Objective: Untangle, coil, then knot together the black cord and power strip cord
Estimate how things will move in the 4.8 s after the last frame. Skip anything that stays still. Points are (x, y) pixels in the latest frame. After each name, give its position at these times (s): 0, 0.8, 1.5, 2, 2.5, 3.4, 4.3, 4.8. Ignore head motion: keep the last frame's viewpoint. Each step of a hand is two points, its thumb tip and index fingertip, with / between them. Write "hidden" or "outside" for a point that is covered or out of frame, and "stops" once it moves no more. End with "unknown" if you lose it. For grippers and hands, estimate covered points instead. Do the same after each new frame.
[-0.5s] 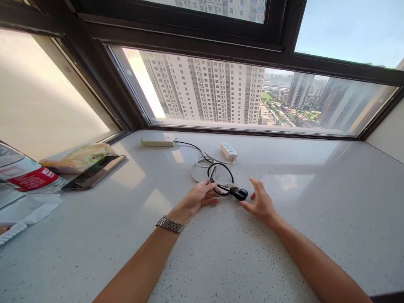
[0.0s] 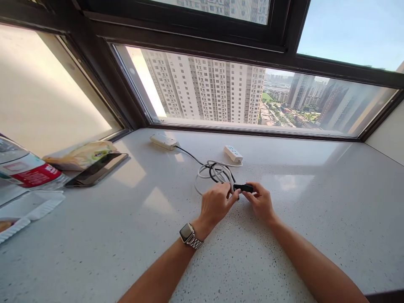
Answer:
cream power strip with black cord: (164, 141) (165, 144) (168, 147) (168, 147) (166, 147) (163, 146) (166, 147) (169, 148)
white and blue power strip with grey cord: (233, 154) (233, 155) (234, 155) (234, 156) (233, 156) (233, 156) (239, 163) (236, 156)
left hand: (236, 189)/(228, 196) (223, 198)/(230, 182) (219, 196)/(221, 181) (221, 184)/(222, 193) (226, 221)/(227, 198) (196, 142)/(206, 145) (248, 147)/(252, 146) (208, 179)/(211, 172)
right hand: (244, 191)/(244, 184) (256, 182)/(249, 194) (254, 186)/(257, 197) (217, 221)/(227, 215) (255, 188)/(249, 191) (244, 192)/(246, 183) (304, 174)/(307, 189) (349, 169)/(349, 183)

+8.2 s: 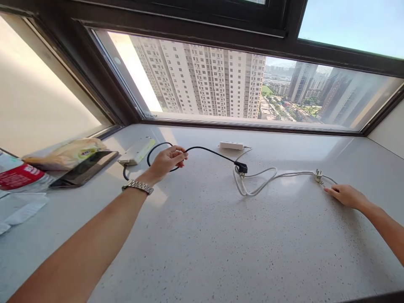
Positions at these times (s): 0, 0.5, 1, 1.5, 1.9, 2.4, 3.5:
cream power strip with black cord: (138, 151) hidden (133, 150) (124, 152) (118, 149) stops
white and blue power strip with grey cord: (232, 146) (225, 144) stops
left hand: (192, 156)/(186, 156) (211, 146)/(205, 159) (153, 132)/(171, 133) (154, 165)/(132, 159) (179, 161)/(172, 153) (194, 176)/(195, 193) (230, 202)/(222, 214)
right hand: (323, 189)/(337, 197) (323, 186)/(333, 197) (322, 186)/(332, 197) (322, 194)/(330, 201) (313, 184)/(309, 192) (241, 204)/(248, 217) (257, 201)/(254, 210)

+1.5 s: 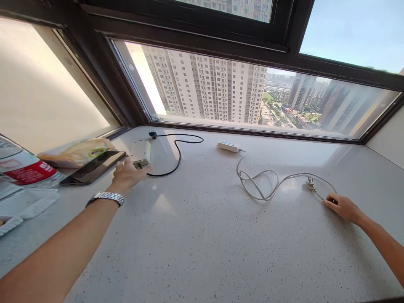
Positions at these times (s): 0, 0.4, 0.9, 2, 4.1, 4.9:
cream power strip with black cord: (140, 153) (147, 149) stops
left hand: (160, 166)/(139, 160) (185, 163)/(178, 156) (200, 177)/(200, 194) (233, 204)/(224, 215) (50, 171)/(92, 204) (171, 139)/(175, 171)
right hand: (322, 199)/(330, 207) (313, 189)/(309, 197) (243, 206)/(250, 219) (259, 203)/(256, 212) (265, 187)/(271, 183) (285, 185)/(270, 189)

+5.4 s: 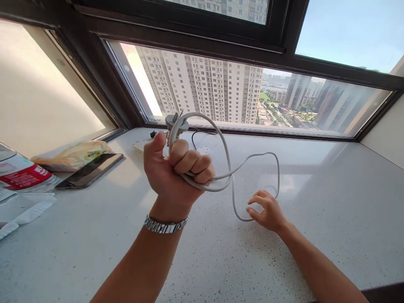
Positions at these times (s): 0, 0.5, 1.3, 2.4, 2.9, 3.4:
white and blue power strip with grey cord: (224, 175) (219, 180) (201, 157) (218, 182) (203, 157) (221, 169)
left hand: (155, 121)/(166, 164) (173, 125)/(163, 160) (270, 179)/(259, 197) (180, 156)/(173, 164) unknown
right hand: (250, 206)/(249, 204) (276, 181)/(276, 189) (277, 198)/(269, 206) unknown

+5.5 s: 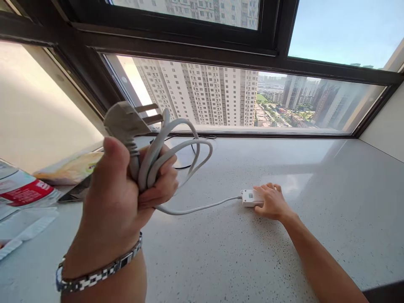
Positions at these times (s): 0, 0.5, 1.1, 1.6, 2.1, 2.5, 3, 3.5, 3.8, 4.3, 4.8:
white and blue power strip with grey cord: (255, 198) (264, 188) (253, 191) (229, 214) (239, 205) (242, 205) (285, 180) (337, 178) stops
left hand: (109, 136)/(164, 175) (250, 172)/(233, 188) (257, 179)/(248, 183) (232, 181)/(245, 187) (245, 181)/(245, 187) (246, 182)/(237, 177) (246, 186)/(241, 179) (245, 187)/(242, 184) (243, 184)/(242, 186) (212, 169)/(209, 167) (207, 169)/(199, 161)
right hand: (256, 207)/(253, 191) (263, 184)/(264, 183) (244, 200)/(253, 187) (273, 178)/(267, 171) (263, 179)/(260, 185) (262, 180)/(263, 184) (309, 174)/(309, 179) (368, 181)/(374, 186) (330, 171)/(332, 174) (237, 213)/(253, 218) (236, 215)/(251, 220)

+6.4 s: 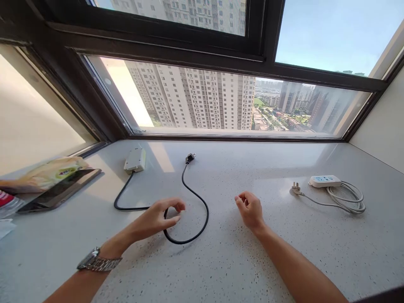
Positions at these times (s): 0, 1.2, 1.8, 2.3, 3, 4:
cream power strip with black cord: (135, 160) (122, 162) (97, 165) (154, 194) (159, 199) (160, 195)
left hand: (182, 216)/(183, 213) (238, 189)/(238, 198) (198, 92)/(200, 126) (193, 188)/(192, 207) (241, 221)/(235, 220) (176, 206)/(180, 226)
right hand: (236, 197)/(238, 205) (239, 203)/(234, 210) (179, 286)/(181, 285) (261, 184)/(266, 192) (248, 214)/(229, 196) (210, 251)/(208, 229)

